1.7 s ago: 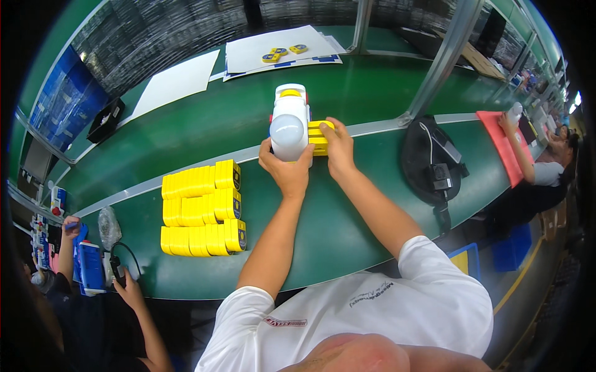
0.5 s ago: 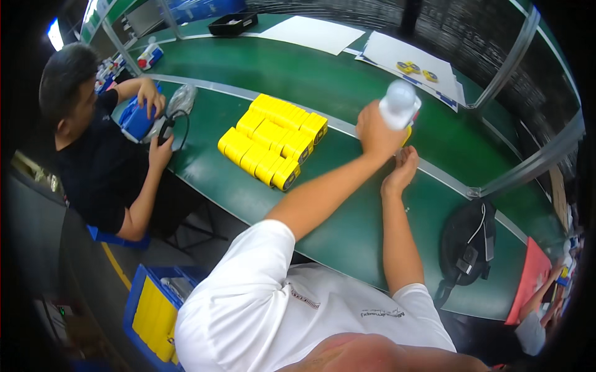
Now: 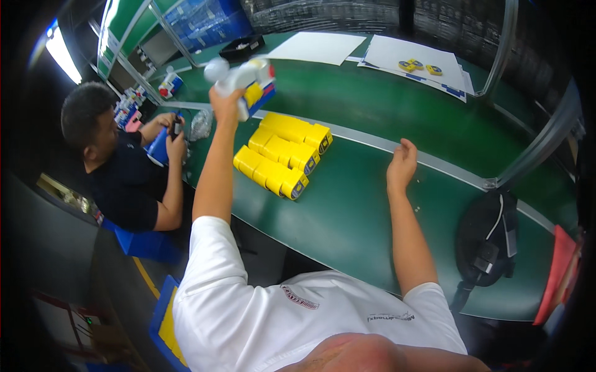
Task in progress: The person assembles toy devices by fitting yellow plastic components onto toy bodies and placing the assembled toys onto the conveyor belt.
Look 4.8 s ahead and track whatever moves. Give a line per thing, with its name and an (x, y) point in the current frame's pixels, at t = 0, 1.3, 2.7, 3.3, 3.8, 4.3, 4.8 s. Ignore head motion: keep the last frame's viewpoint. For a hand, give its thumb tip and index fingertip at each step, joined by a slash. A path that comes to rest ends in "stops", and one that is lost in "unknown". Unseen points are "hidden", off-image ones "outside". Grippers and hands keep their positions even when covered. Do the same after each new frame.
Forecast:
white and blue toy projector: (247, 86) (226, 131) stops
stack of yellow plastic cartridges: (252, 94) (229, 142) stops
stack of yellow plastic cartridges: hidden (297, 181) (327, 194) (390, 170) (398, 168) (396, 175) (406, 176)
left hand: (245, 90)/(223, 83) (296, 196)/(294, 185) (337, 205)/(321, 180) (370, 168)/(379, 138) (383, 174)/(396, 147) (390, 184)/(405, 158) (398, 183)/(412, 161)
right hand: (400, 147)/(403, 140) (330, 172)/(316, 158) (373, 178)/(361, 171) (389, 183)/(400, 160) (396, 182)/(418, 150) (396, 188)/(411, 157) (474, 203)/(505, 144)

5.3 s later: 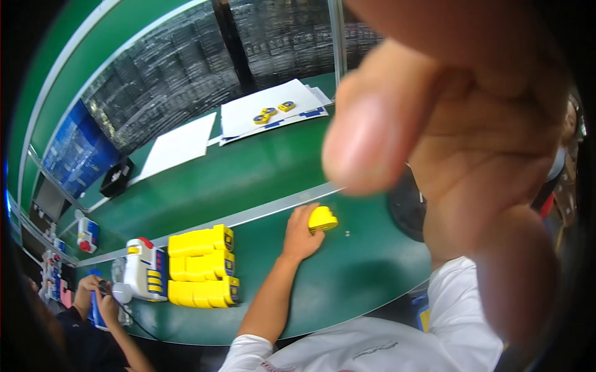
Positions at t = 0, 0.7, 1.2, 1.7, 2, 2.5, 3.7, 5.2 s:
stack of yellow plastic cartridges: (322, 219) (317, 214) (327, 209) (324, 198) (325, 202) (327, 207) (321, 212) (333, 204)
left hand: (315, 229)/(310, 207) (318, 224)/(317, 202) (329, 221)/(316, 196) (330, 203)/(317, 184) (321, 187)/(318, 181) (320, 213)/(318, 201) (313, 216)/(309, 201) (306, 200)/(298, 187)
right hand: (447, 308)/(485, 169) (315, 211)/(306, 186) (324, 219)/(321, 190) (352, 214)/(328, 191) (322, 209)/(321, 184) (328, 217)/(322, 195) (326, 222)/(322, 201) (328, 213)/(325, 193)

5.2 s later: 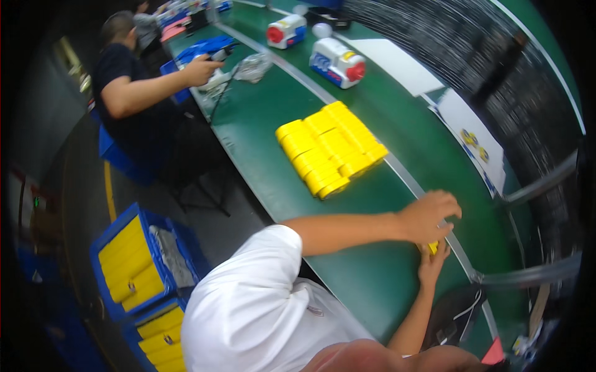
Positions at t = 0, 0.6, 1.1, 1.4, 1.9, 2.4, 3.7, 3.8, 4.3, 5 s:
white and blue toy projector: (336, 63) (336, 63) (336, 63) (364, 69) (423, 96) (457, 206) (441, 197) stops
stack of yellow plastic cartridges: (433, 246) (431, 240) (433, 245) (433, 243) (434, 239) (441, 231) (438, 236) (440, 234) (436, 226) (431, 213)
left hand: (447, 228)/(456, 216) (332, 68)/(354, 48) (343, 62)/(371, 48) (345, 49)/(339, 47) (427, 101)/(416, 73) (430, 195)/(413, 158) (436, 222)/(425, 184) (436, 222)/(426, 184) (434, 227)/(421, 187) (420, 220)/(411, 179)
right hand: (424, 244)/(439, 233) (426, 248)/(442, 241) (428, 251)/(445, 244) (426, 251)/(444, 244) (428, 248)/(444, 241) (434, 238)/(450, 233) (429, 231)/(447, 220) (430, 232)/(452, 221) (447, 223)/(444, 216) (443, 227)/(445, 214)

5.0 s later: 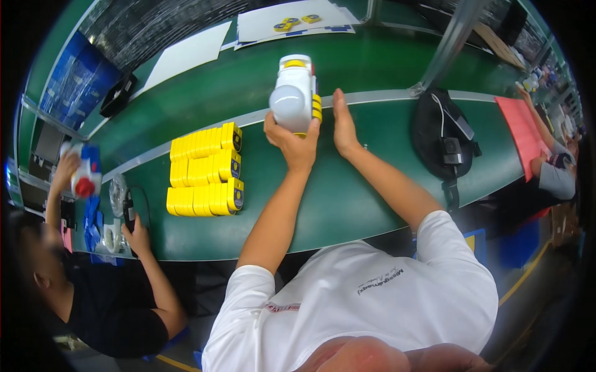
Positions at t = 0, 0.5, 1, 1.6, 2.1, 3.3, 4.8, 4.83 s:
white and blue toy projector: (294, 93) (288, 90) (196, 81) (133, 172) (153, 161) (148, 168) stops
stack of yellow plastic cartridges: (317, 108) (307, 108) (221, 98) (144, 172) (163, 168) (156, 177) stops
stack of yellow plastic cartridges: hidden hidden hidden hidden hidden (249, 191) (262, 205) (262, 205)
left hand: (317, 122)/(273, 112) (304, 107)/(262, 103) (202, 106)/(155, 103) (133, 177)/(114, 186) (150, 171)/(131, 175) (253, 198)/(241, 188) (271, 211)/(252, 206) (271, 211)/(252, 206)
right hand: (339, 101)/(332, 91) (334, 103)/(325, 96) (334, 101)/(331, 93) (329, 108)/(330, 94) (330, 113)/(332, 95) (245, 164)/(236, 161) (258, 151)/(244, 137) (255, 149)/(240, 135)

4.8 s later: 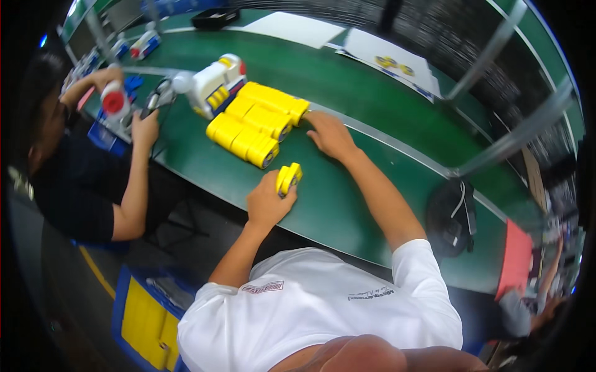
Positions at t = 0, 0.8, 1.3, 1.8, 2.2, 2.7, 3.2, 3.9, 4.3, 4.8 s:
stack of yellow plastic cartridges: (289, 178) (308, 178) (321, 137) (349, 155) (347, 160) (344, 164) (334, 120) (355, 160) (348, 158) (349, 162)
left hand: (292, 187)/(280, 173) (318, 195)/(293, 167) (289, 205)/(277, 179) (331, 177)/(325, 139) (335, 169)/(342, 135) (325, 164)/(341, 143) (330, 154)/(334, 145) (330, 161)/(336, 141) (329, 165)/(337, 145) (334, 171)/(344, 143)
right hand: (311, 133)/(308, 116) (326, 185)/(322, 165) (321, 152)/(330, 124) (347, 167)/(354, 141) (345, 175)/(356, 144) (346, 179)/(353, 143) (338, 134)/(344, 109) (355, 172)/(363, 152) (344, 170)/(358, 150) (347, 173)/(355, 149)

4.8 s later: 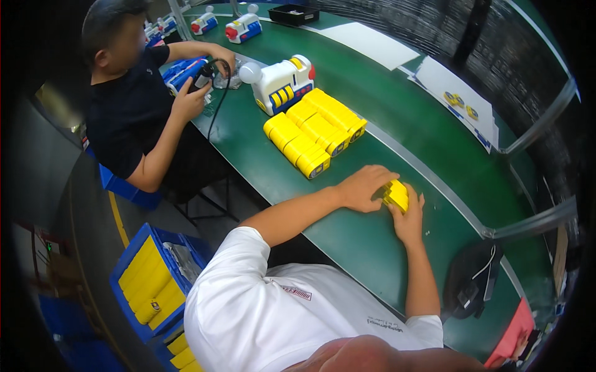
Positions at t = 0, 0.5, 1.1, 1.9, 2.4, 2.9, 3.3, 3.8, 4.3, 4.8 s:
left hand: (379, 199)/(397, 174) (389, 207)/(399, 183) (386, 205)/(399, 184) (382, 207)/(400, 180) (387, 207)/(399, 188) (385, 209)/(397, 186) (381, 203)/(395, 180) stops
right hand: (391, 205)/(406, 183) (393, 206)/(407, 184) (390, 209)/(407, 186) (390, 214)/(410, 188) (397, 168)/(400, 160) (381, 206)/(400, 182) (384, 204)/(400, 181) (385, 204)/(400, 182) unknown

